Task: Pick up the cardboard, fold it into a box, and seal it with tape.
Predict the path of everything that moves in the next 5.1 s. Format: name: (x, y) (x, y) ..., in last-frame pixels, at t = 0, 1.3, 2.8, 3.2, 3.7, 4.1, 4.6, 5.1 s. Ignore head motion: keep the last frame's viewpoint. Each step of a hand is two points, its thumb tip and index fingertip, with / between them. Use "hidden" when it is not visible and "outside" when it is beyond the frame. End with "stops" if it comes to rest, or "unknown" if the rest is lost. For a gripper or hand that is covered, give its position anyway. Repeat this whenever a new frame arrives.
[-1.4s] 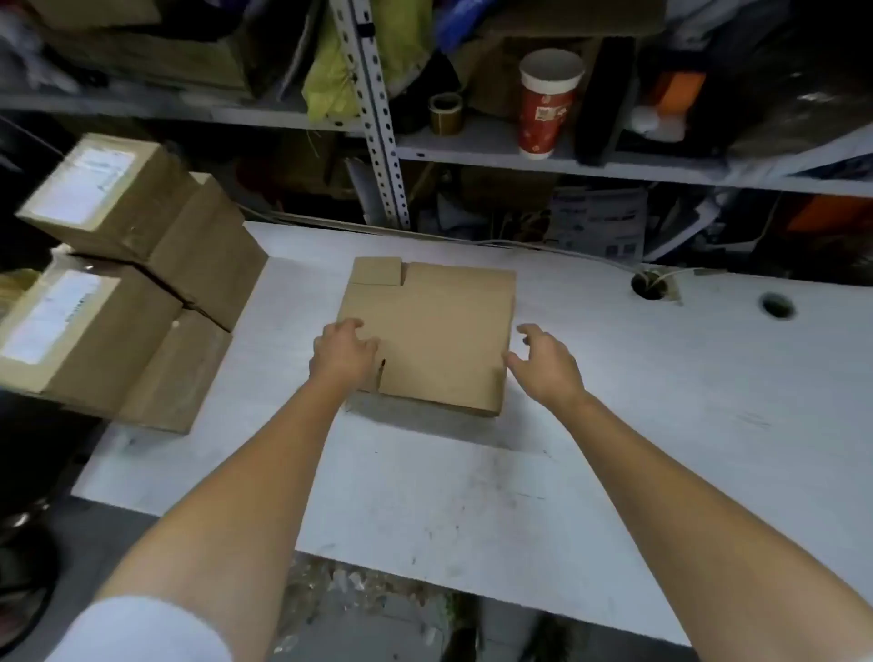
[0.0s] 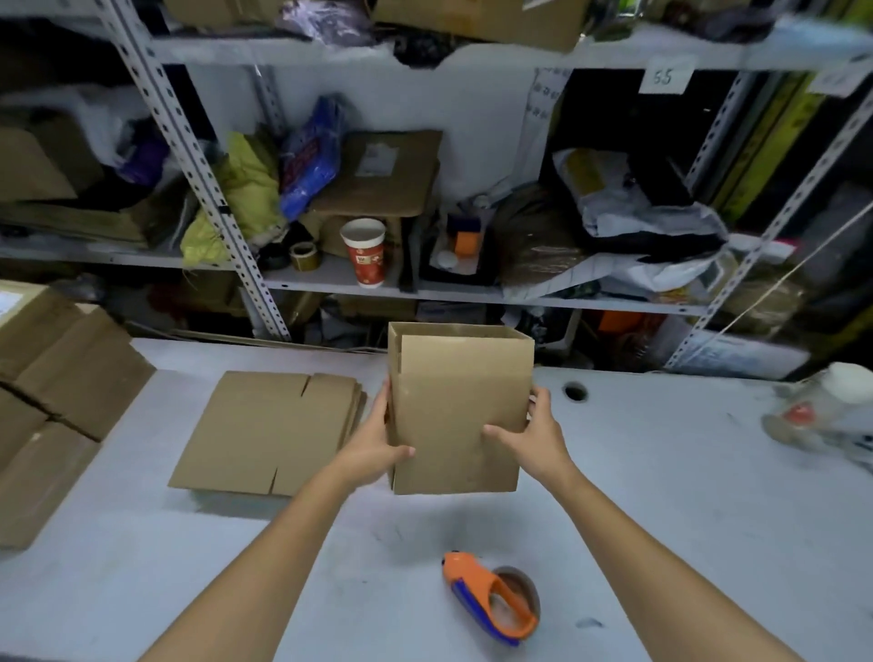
brown cardboard box: (458, 410) (450, 450) (453, 455) (454, 462) (459, 463) (459, 466) (466, 478) (491, 500)
orange and blue tape dispenser: (491, 596) (491, 596) (491, 596) (491, 596) (491, 596) (484, 585) (571, 548) (562, 434)
left hand: (416, 453)/(389, 376) (411, 422)/(409, 420) (415, 429)/(420, 419) (413, 438)/(416, 425) (414, 442)/(417, 426) (413, 443)/(418, 428) (421, 452)/(425, 435) (443, 470)/(449, 454)
right hand: (482, 427)/(518, 391) (502, 422)/(496, 434) (493, 436)/(513, 422) (503, 443)/(512, 426) (494, 574)/(518, 546) (485, 608)/(491, 549) (587, 571)/(586, 520) (554, 436)/(568, 413)

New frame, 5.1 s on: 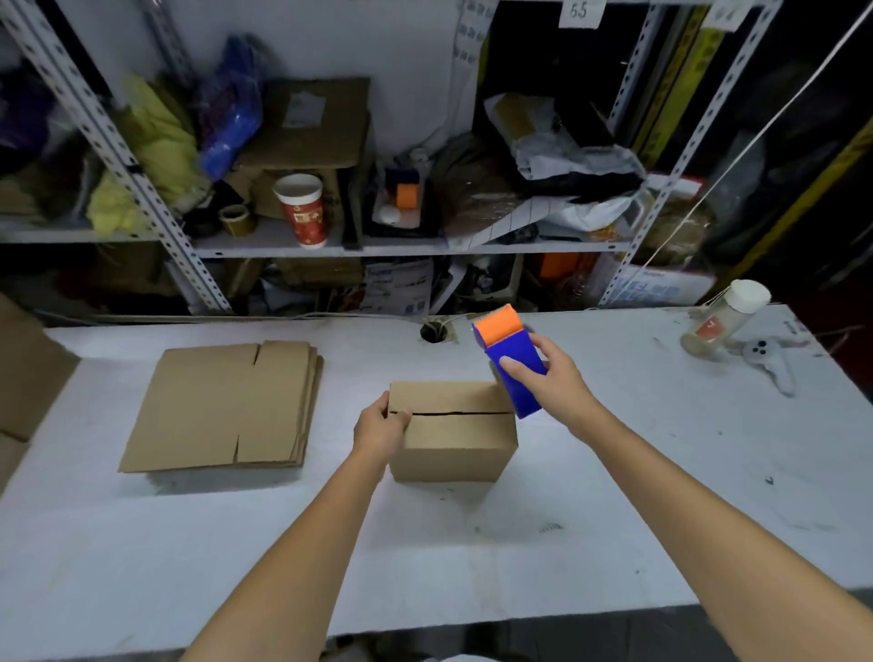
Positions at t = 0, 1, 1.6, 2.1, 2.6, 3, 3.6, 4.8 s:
orange and blue tape dispenser: (511, 358) (465, 394) (453, 399) (467, 402) stops
left hand: (405, 410)/(410, 396) (413, 382)/(414, 367) (397, 379)/(403, 385) (362, 406)/(360, 399) (375, 400)/(371, 397) (394, 400)/(380, 392) (397, 414)/(380, 398) (401, 396)/(397, 388)
right hand: (505, 360)/(515, 339) (454, 395)/(442, 373) (440, 401)/(430, 376) (448, 402)/(446, 383) (458, 402)/(452, 379) (457, 401)/(453, 377) (462, 400)/(461, 377) (450, 402)/(456, 377)

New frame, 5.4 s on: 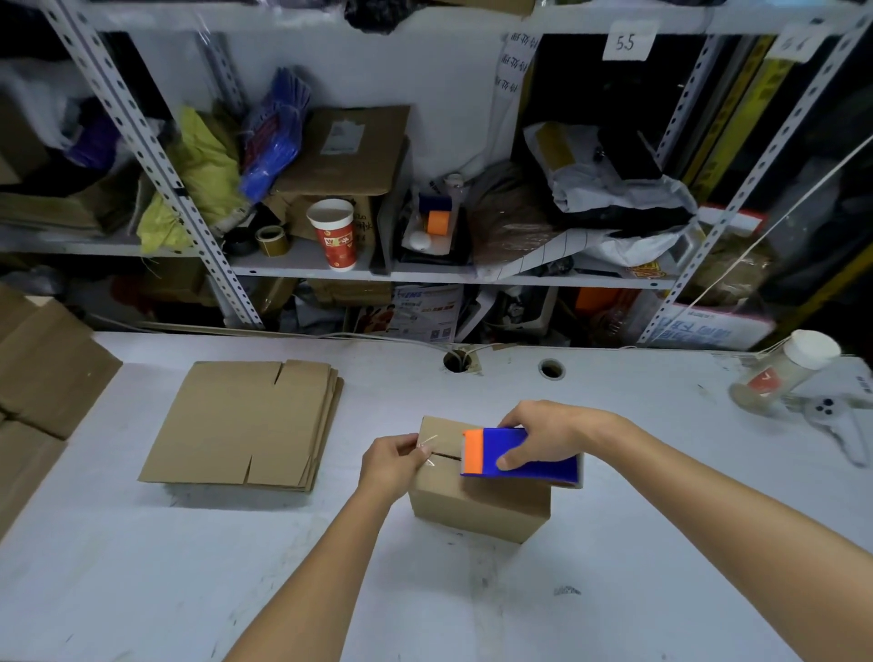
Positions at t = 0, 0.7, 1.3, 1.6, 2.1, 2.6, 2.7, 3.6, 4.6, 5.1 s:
brown cardboard box: (477, 489) (477, 479) (477, 478) (478, 486) (419, 463) (440, 475) stops
orange and blue tape dispenser: (518, 456) (606, 502) (599, 516) (623, 500) (563, 461) (489, 441) (478, 443) (552, 417) (536, 389) (531, 385)
left hand: (425, 444)/(425, 437) (437, 446)/(416, 430) (442, 454)/(413, 410) (492, 468)/(494, 413) (417, 451)/(404, 433) (424, 429)/(395, 405) (437, 409)/(412, 382) (364, 400)/(364, 399) (374, 399)/(366, 388) (372, 395)/(377, 393)
right hand: (496, 458)/(500, 430) (584, 500)/(584, 476) (578, 507)/(589, 482) (597, 491)/(613, 467) (544, 451)/(552, 431) (483, 443)/(483, 401) (474, 447)/(469, 404) (537, 422)/(526, 383) (522, 398)/(517, 369) (519, 394)/(515, 369)

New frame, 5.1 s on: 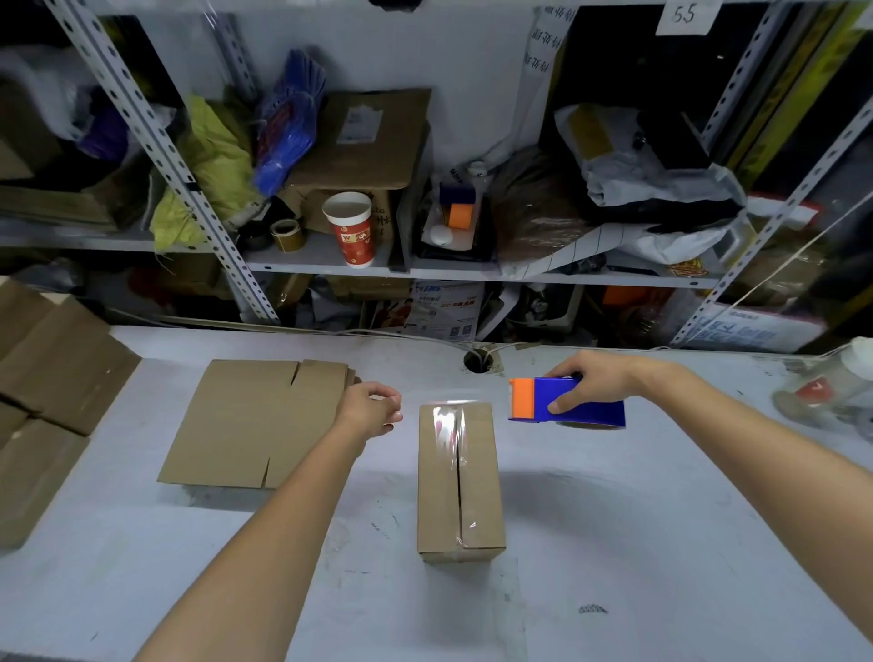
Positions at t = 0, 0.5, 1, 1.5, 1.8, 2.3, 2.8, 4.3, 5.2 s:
brown cardboard box: (460, 479) (460, 479) (456, 486) (455, 483) (460, 484) (458, 484) (450, 452) (451, 407) (461, 410)
orange and blue tape dispenser: (565, 403) (550, 419) (563, 423) (544, 425) (529, 457) (556, 495) (558, 566) stops
left hand: (391, 404)/(396, 402) (413, 413)/(401, 398) (437, 420)/(433, 418) (438, 418)/(439, 416) (455, 424)/(448, 420) (447, 431)/(438, 418) (439, 418)/(435, 386) (433, 415)/(410, 384) (436, 421)/(441, 400)
right hand: (548, 408)/(543, 379) (532, 422)/(533, 395) (550, 427)/(543, 397) (535, 433)/(532, 411) (525, 467)/(528, 442) (549, 506)/(553, 476) (467, 394)/(467, 384) (473, 420)/(463, 404) (480, 420)/(470, 403)

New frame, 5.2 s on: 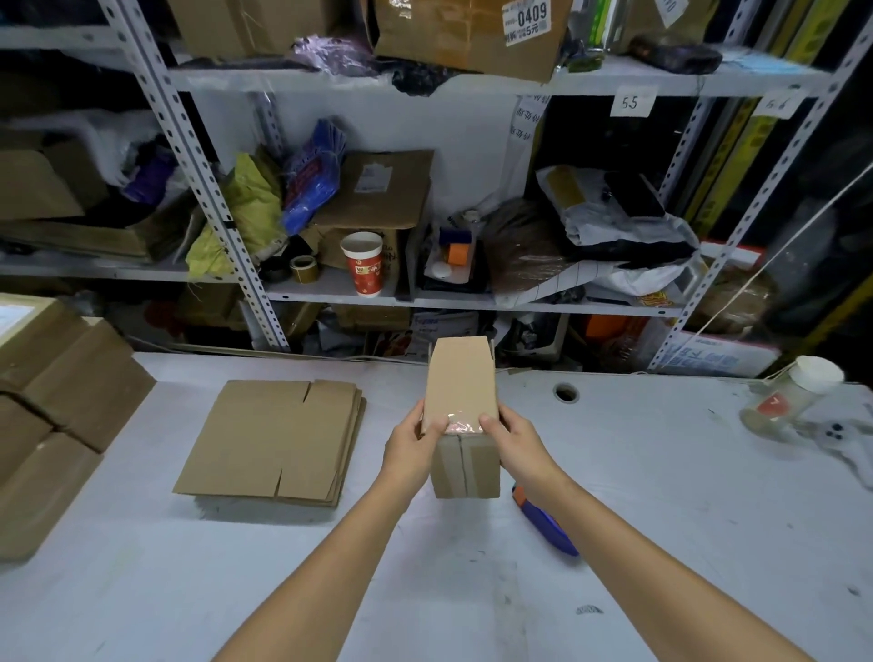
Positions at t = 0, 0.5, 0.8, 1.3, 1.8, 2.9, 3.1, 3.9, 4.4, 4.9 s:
brown cardboard box: (462, 418) (452, 417) (447, 418) (463, 426) (448, 407) (464, 491) (463, 490) (464, 491) (468, 497) (468, 497)
orange and blue tape dispenser: (546, 523) (546, 523) (546, 523) (546, 523) (546, 523) (546, 523) (546, 523) (546, 484) (519, 417) (500, 407)
left hand: (444, 415)/(448, 398) (441, 417)/(437, 399) (428, 414)/(421, 393) (425, 394)/(403, 381) (403, 390)/(400, 388) (459, 474)/(456, 444) (457, 472)/(448, 442) (456, 473)/(432, 450) (493, 407)/(474, 367) (460, 396)/(464, 394)
right hand: (482, 414)/(473, 401) (472, 413)/(467, 400) (468, 409)/(464, 399) (477, 403)/(496, 367) (488, 395)/(532, 373) (476, 473)/(484, 444) (478, 471)/(486, 444) (547, 494)/(561, 466) (527, 417)/(509, 385) (495, 428)/(485, 385)

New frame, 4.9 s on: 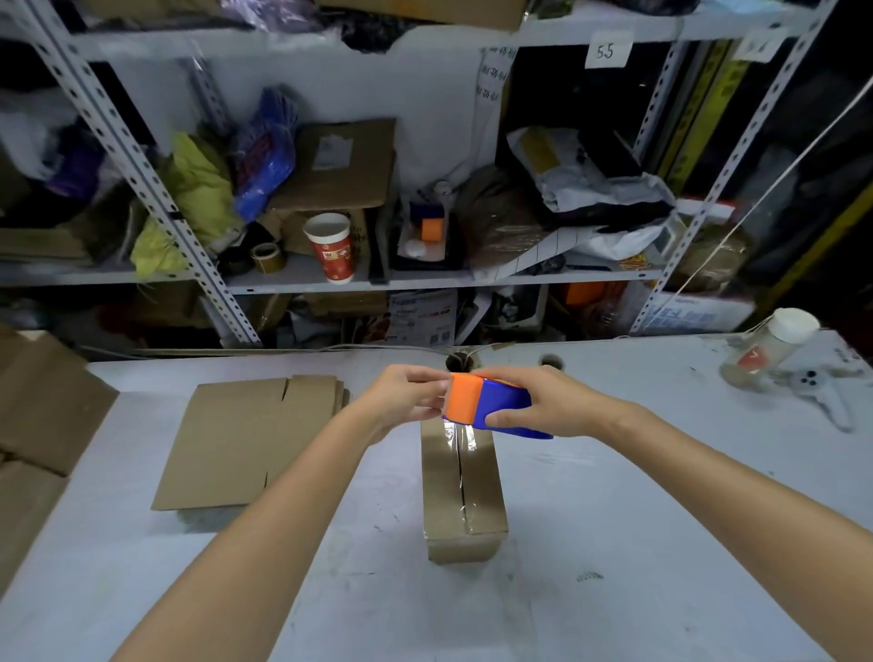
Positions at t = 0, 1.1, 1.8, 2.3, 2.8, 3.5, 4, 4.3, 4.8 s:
brown cardboard box: (462, 487) (462, 487) (462, 487) (457, 478) (456, 474) (458, 477) (461, 490) (460, 490) (438, 465)
orange and blue tape dispenser: (495, 405) (576, 392) (577, 399) (532, 434) (515, 429) (516, 426) (527, 458) (539, 470) (534, 495)
left hand: (448, 385)/(451, 381) (381, 398)/(372, 392) (390, 407)/(394, 406) (414, 410)/(422, 417) (439, 426)/(436, 409) (437, 429)/(435, 411) (448, 442)/(449, 422) (448, 441)/(447, 429) (420, 420)/(429, 397)
right hand: (488, 416)/(473, 371) (559, 400)/(552, 366) (557, 409)/(552, 379) (512, 442)/(513, 417) (502, 434)/(510, 417) (499, 425)/(510, 407) (506, 454)/(525, 444) (530, 474)/(538, 451) (478, 400)/(487, 394)

